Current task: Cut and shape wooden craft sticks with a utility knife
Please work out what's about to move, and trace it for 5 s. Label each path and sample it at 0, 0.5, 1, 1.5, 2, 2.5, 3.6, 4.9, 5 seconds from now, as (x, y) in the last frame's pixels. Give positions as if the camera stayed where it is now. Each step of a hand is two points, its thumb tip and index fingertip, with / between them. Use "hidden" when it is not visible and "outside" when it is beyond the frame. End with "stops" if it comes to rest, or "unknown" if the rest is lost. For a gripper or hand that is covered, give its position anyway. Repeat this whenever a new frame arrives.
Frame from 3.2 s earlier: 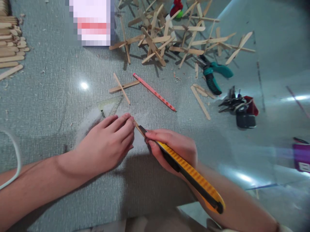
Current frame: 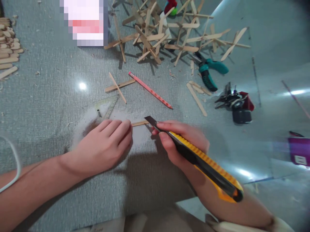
yellow and black utility knife: (192, 155) (194, 152) (190, 158) (188, 162) (184, 162) (180, 171) (179, 164) (181, 169) (182, 167)
left hand: (128, 141)/(129, 134) (130, 135)/(135, 128) (132, 144)/(136, 131) (132, 155)/(140, 131) (131, 151)/(137, 132) (130, 150)/(136, 134) stops
right hand: (160, 133)/(155, 130) (159, 131)/(155, 127) (157, 137)/(148, 133) (154, 139)/(145, 136) (153, 140)/(143, 137) (149, 146)/(141, 141) (150, 141)/(140, 136) (150, 144)/(141, 141) (151, 143)/(142, 141)

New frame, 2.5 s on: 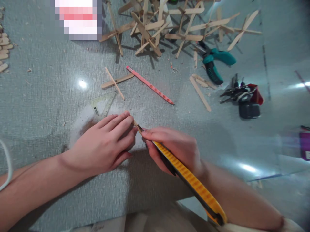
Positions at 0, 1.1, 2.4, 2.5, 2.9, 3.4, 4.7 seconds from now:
yellow and black utility knife: (181, 171) (180, 164) (182, 169) (183, 167) (182, 164) (180, 166) (182, 163)
right hand: (148, 145)/(140, 139) (149, 140)/(138, 134) (150, 142)/(139, 140) (151, 142)/(141, 140) (151, 139)/(140, 136) stops

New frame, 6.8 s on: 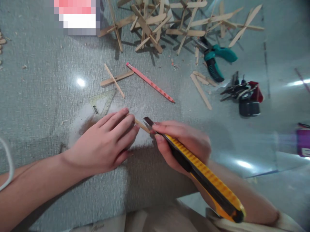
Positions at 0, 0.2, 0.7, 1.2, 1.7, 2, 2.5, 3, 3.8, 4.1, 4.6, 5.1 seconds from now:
yellow and black utility knife: (191, 163) (192, 164) (182, 161) (181, 160) (178, 162) (178, 161) (178, 164) (177, 164) (197, 159) (178, 161) (175, 159) (169, 164)
wooden craft stick: (139, 124) (137, 122) (136, 119) (136, 119) (136, 120) (136, 120) (137, 119) (138, 120) (129, 129) (125, 131) stops
left hand: (130, 148)/(136, 128) (132, 147)/(135, 129) (131, 143)/(129, 134) (131, 141)/(131, 132) (131, 140)/(131, 133) (130, 139)/(130, 133) (133, 131)/(129, 133) (134, 130)/(129, 134) (128, 137)/(140, 119) (126, 145)/(138, 117) (125, 145)/(139, 118) (126, 141)/(139, 119)
right hand: (157, 137)/(149, 131) (157, 137)/(149, 130) (150, 137)/(142, 134) (148, 137)/(140, 134) (148, 138)/(140, 134) (148, 138)/(139, 135) (147, 138)/(140, 137) (147, 142)/(141, 139) (155, 140)/(148, 141) (144, 144)/(138, 147) (141, 142)/(136, 148) (139, 145)/(132, 150)

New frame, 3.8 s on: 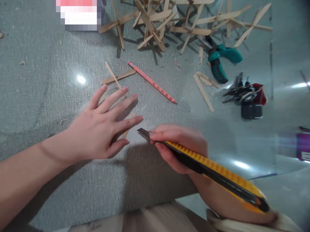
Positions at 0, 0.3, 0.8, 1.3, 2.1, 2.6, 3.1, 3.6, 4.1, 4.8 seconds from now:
yellow and black utility knife: (198, 162) (178, 164) (175, 161) (169, 166) (169, 164) (166, 164) (169, 167) (166, 165) (168, 167) (191, 146)
wooden craft stick: (129, 130) (125, 132) (124, 132) (124, 133) (123, 132) (122, 132) (122, 133) (122, 132) (122, 133) (126, 124)
left hand: (128, 137)/(140, 119) (125, 145)/(139, 117) (125, 145)/(140, 118) (126, 141)/(139, 119) (124, 140)/(138, 118) (123, 140)/(138, 119) (124, 139)/(137, 118) (123, 140)/(138, 118) (122, 139)/(134, 119) (122, 134)/(117, 128)
right hand: (155, 142)/(148, 143) (143, 145)/(138, 148) (141, 143)/(135, 149) (138, 146)/(132, 151) (138, 147)/(130, 150) (135, 146)/(129, 150) (138, 147)/(130, 151) (136, 145)/(127, 149) (135, 149)/(129, 155) (161, 126)/(160, 127)

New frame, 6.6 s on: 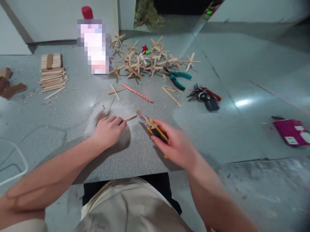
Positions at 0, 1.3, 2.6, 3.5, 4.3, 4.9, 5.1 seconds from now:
yellow and black utility knife: (156, 131) (141, 137) (141, 136) (141, 136) (140, 131) stops
left hand: (121, 124)/(123, 126) (124, 123)/(125, 126) (123, 122)/(125, 125) (124, 121)/(124, 124) (123, 118)/(123, 126) stops
right hand: (154, 135)/(150, 122) (143, 142)/(138, 129) (144, 142)/(138, 126) (143, 141)/(136, 132) (139, 135)/(135, 130) (140, 141)/(133, 131) (139, 138)/(132, 128)

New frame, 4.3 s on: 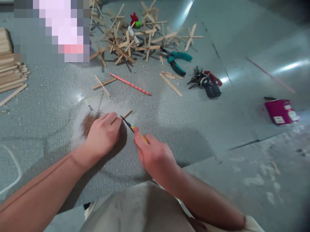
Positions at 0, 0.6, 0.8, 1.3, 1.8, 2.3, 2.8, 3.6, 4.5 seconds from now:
yellow and black utility knife: (139, 134) (140, 136) (140, 135) (159, 124) (138, 104) (160, 108) stops
wooden craft stick: (124, 117) (124, 117) (123, 116) (122, 109) (121, 111) (120, 108) (118, 113) (114, 112) (113, 122)
left hand: (117, 122)/(117, 130) (115, 121)/(116, 129) (117, 120)/(117, 127) (117, 115)/(118, 117) (120, 119)/(117, 117) (114, 114)/(117, 113) (111, 116)/(116, 116) (100, 107)/(104, 111) (30, 82)/(33, 87)
right hand: (138, 140)/(132, 133) (140, 144)/(130, 132) (139, 142)/(128, 129) (156, 132)/(154, 119) (137, 101)/(135, 102) (120, 106)/(122, 106) (118, 115)/(122, 113) (121, 111)/(124, 111) (118, 123)/(118, 124)

